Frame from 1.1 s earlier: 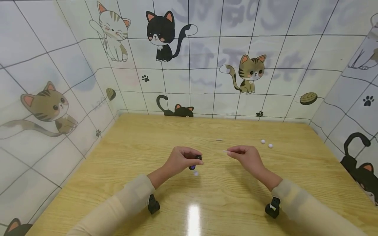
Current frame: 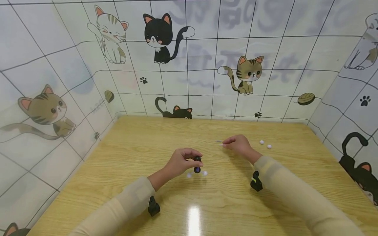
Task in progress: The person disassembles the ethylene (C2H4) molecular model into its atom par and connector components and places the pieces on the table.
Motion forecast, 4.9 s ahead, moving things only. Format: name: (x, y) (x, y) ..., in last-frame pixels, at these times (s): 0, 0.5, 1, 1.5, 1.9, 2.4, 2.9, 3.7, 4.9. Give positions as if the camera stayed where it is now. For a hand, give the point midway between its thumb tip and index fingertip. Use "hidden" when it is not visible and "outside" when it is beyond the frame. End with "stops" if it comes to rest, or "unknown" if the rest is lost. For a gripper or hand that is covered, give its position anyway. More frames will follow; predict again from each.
black atom ball: (198, 159) (197, 160) (198, 161) (199, 162) (200, 163) (200, 162) (201, 163) (203, 163) (208, 162)
right hand: (226, 145) (224, 145) (224, 145) (224, 144) (224, 144) (224, 144) (225, 144) (225, 149) (210, 163)

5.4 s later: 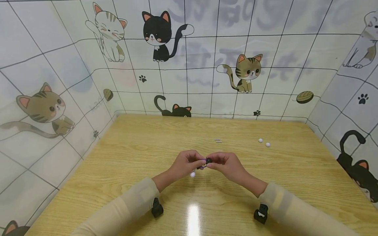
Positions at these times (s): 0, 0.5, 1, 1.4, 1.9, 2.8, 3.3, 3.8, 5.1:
purple connector stick: (204, 160) (203, 161) (203, 160) (201, 156) (199, 155) (194, 156) stops
black atom with two white atoms attached: (199, 167) (199, 166) (198, 166) (195, 164) (195, 164) (194, 162) stops

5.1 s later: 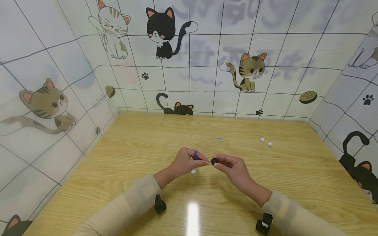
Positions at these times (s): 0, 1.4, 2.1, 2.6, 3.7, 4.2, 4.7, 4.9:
black atom ball: (214, 161) (215, 162) (215, 162) (215, 162) (241, 151) (241, 154) (253, 151) (259, 149)
purple connector stick: (207, 162) (208, 162) (208, 163) (209, 162) (199, 159) stops
purple connector stick: (196, 154) (196, 155) (197, 156) (197, 155) (187, 153) stops
black atom with two white atoms attached: (197, 159) (198, 159) (199, 159) (199, 159) (188, 157) stops
left hand: (211, 163) (212, 164) (213, 165) (213, 164) (203, 161) stops
right hand: (217, 161) (217, 162) (216, 163) (216, 163) (242, 150) (244, 154) (254, 152) (261, 149)

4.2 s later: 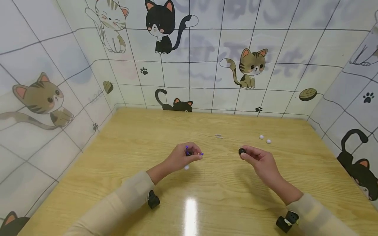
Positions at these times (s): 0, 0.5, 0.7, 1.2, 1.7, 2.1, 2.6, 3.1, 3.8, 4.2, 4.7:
black atom ball: (242, 151) (253, 149) (259, 147) (269, 148) (272, 152) stops
purple connector stick: (200, 154) (201, 156) (200, 156) (199, 157) (200, 157) (201, 157) (201, 157) (203, 158) (205, 157) (207, 159) (210, 159)
purple connector stick: (187, 150) (188, 151) (188, 151) (187, 152) (188, 152) (189, 152) (189, 152) (191, 153) (194, 152) (195, 153) (197, 154)
black atom with two white atoms attached: (189, 153) (190, 155) (190, 155) (188, 155) (190, 156) (190, 156) (190, 156) (193, 157) (197, 158) (199, 159) (201, 160)
right hand: (244, 151) (254, 149) (261, 146) (269, 146) (271, 152) (271, 152) (272, 152) (275, 151) (274, 145) (258, 146) (234, 152)

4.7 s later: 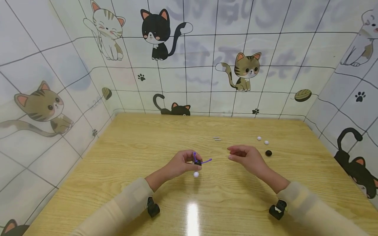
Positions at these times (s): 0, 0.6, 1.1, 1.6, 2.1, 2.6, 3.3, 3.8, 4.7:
purple connector stick: (207, 161) (208, 163) (208, 164) (207, 164) (221, 152) (218, 151) (207, 155) (204, 156) (203, 158)
black atom with two white atoms attached: (198, 163) (200, 164) (199, 163) (200, 162) (191, 156) stops
left hand: (204, 165) (205, 167) (205, 165) (204, 163) (196, 158) (196, 159) (196, 157) (197, 158) (197, 160)
right hand: (231, 154) (213, 162) (210, 164) (211, 164) (227, 153) (224, 152) (213, 156) (210, 158) (208, 158)

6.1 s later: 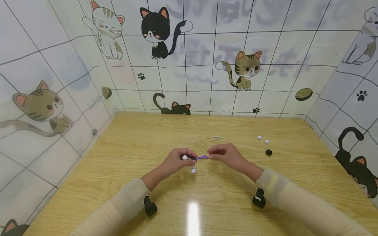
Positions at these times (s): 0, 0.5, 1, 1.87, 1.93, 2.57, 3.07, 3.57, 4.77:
purple connector stick: (201, 157) (203, 159) (203, 161) (205, 164) (205, 164) (207, 167) (218, 160) (213, 160) (204, 161)
black atom with two white atoms attached: (194, 159) (196, 160) (196, 160) (197, 162) (197, 162) (199, 166) (186, 165) (188, 162) (192, 163)
left hand: (199, 160) (201, 161) (201, 162) (202, 163) (202, 163) (204, 167) (190, 166) (193, 163) (196, 164)
right hand: (211, 154) (207, 160) (208, 162) (211, 164) (211, 165) (214, 168) (226, 161) (220, 161) (210, 162)

